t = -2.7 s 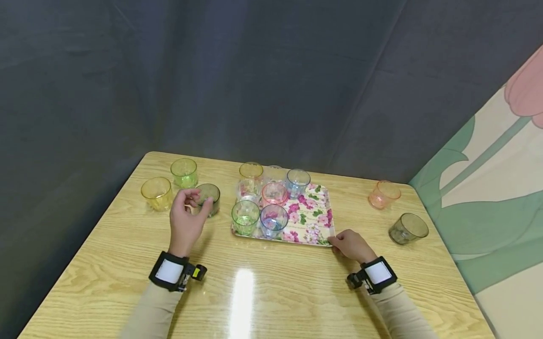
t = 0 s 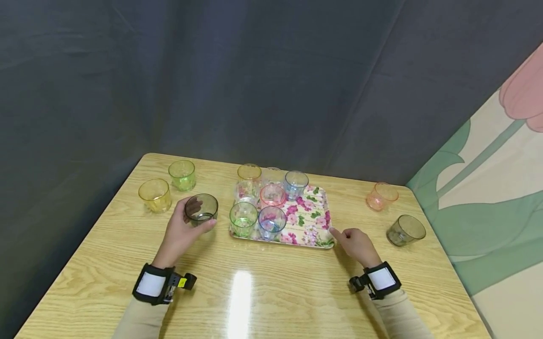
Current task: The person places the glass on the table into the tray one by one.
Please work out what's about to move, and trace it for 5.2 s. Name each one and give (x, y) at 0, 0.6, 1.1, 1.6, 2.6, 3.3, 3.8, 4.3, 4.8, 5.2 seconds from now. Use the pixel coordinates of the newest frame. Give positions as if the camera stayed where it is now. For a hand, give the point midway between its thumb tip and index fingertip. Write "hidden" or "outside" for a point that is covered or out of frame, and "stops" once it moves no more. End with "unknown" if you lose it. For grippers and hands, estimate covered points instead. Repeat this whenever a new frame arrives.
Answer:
smoky gray glass: (201, 210) (231, 220) (269, 235) (277, 240) (278, 245) (314, 228) (320, 220) (311, 213) (304, 211) (300, 208)
left hand: (212, 208) (242, 218) (275, 229) (282, 234) (272, 231) (227, 217) (237, 228) stops
right hand: (344, 238) (333, 210) (312, 203) (299, 212) (285, 239) (322, 221) (325, 216) (317, 209) (309, 209) (306, 206)

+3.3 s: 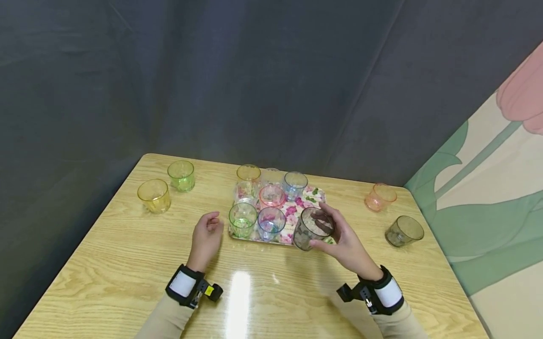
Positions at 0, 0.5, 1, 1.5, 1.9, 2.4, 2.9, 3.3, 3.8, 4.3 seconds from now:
smoky gray glass: (313, 229) (319, 221) (310, 213) (303, 211) (299, 209) (298, 204) stops
left hand: (226, 218) (236, 229) stops
right hand: (321, 221) (324, 217) (316, 210) (308, 209) (305, 206) (303, 202) (303, 201) (303, 201) (319, 203) (343, 222)

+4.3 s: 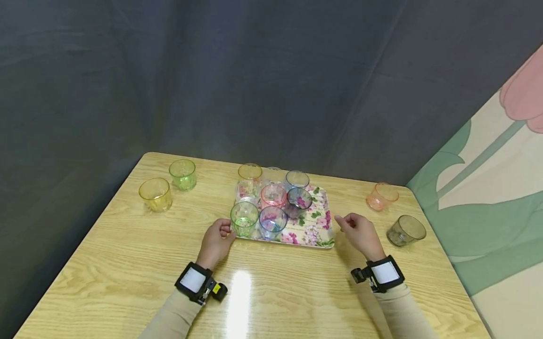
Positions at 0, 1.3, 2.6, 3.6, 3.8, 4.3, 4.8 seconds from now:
left hand: (239, 228) (239, 228) (175, 171) (150, 187) (154, 187) (164, 186) (165, 188)
right hand: (345, 222) (337, 247) stops

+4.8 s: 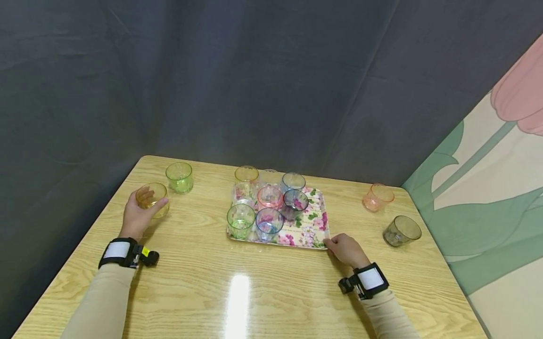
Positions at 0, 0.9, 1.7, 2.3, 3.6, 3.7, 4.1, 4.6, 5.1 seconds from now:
yellow glass: (153, 200) (174, 207) (200, 214) (236, 223) (282, 240) (282, 241) (279, 241) (287, 240) (314, 232)
left hand: (161, 191) (185, 201) (214, 211) (249, 222) (282, 225) (280, 225) (270, 219) (256, 211) (220, 205)
right hand: (335, 248) (335, 248) (339, 243) (342, 213) (299, 223) (297, 224) (290, 236) (299, 237) (324, 229)

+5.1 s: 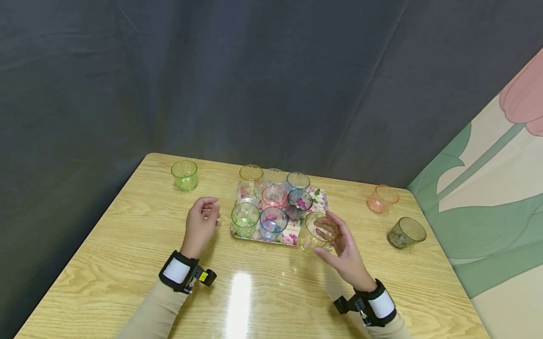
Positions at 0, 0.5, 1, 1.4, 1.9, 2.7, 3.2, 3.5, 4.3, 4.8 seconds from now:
yellow glass: (318, 232) (328, 230) (322, 228) (316, 226) (309, 227) (302, 227) stops
left hand: (224, 203) (233, 222) (239, 226) stops
right hand: (328, 229) (336, 228) (329, 227) (322, 226) (316, 227) (308, 228) (308, 227) (322, 222) (342, 239) (338, 247)

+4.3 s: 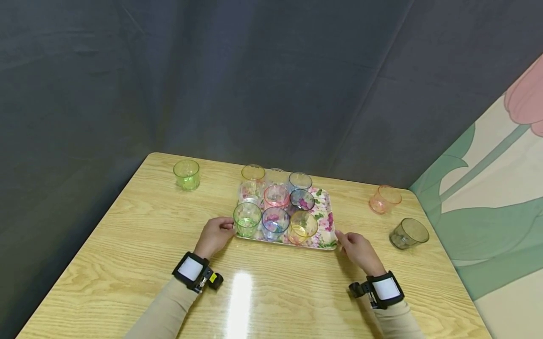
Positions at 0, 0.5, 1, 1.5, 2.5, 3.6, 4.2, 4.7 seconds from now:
left hand: (241, 225) (240, 226) (241, 226) (240, 225) (199, 151) (196, 169) (200, 173) (199, 173)
right hand: (344, 240) (340, 248) stops

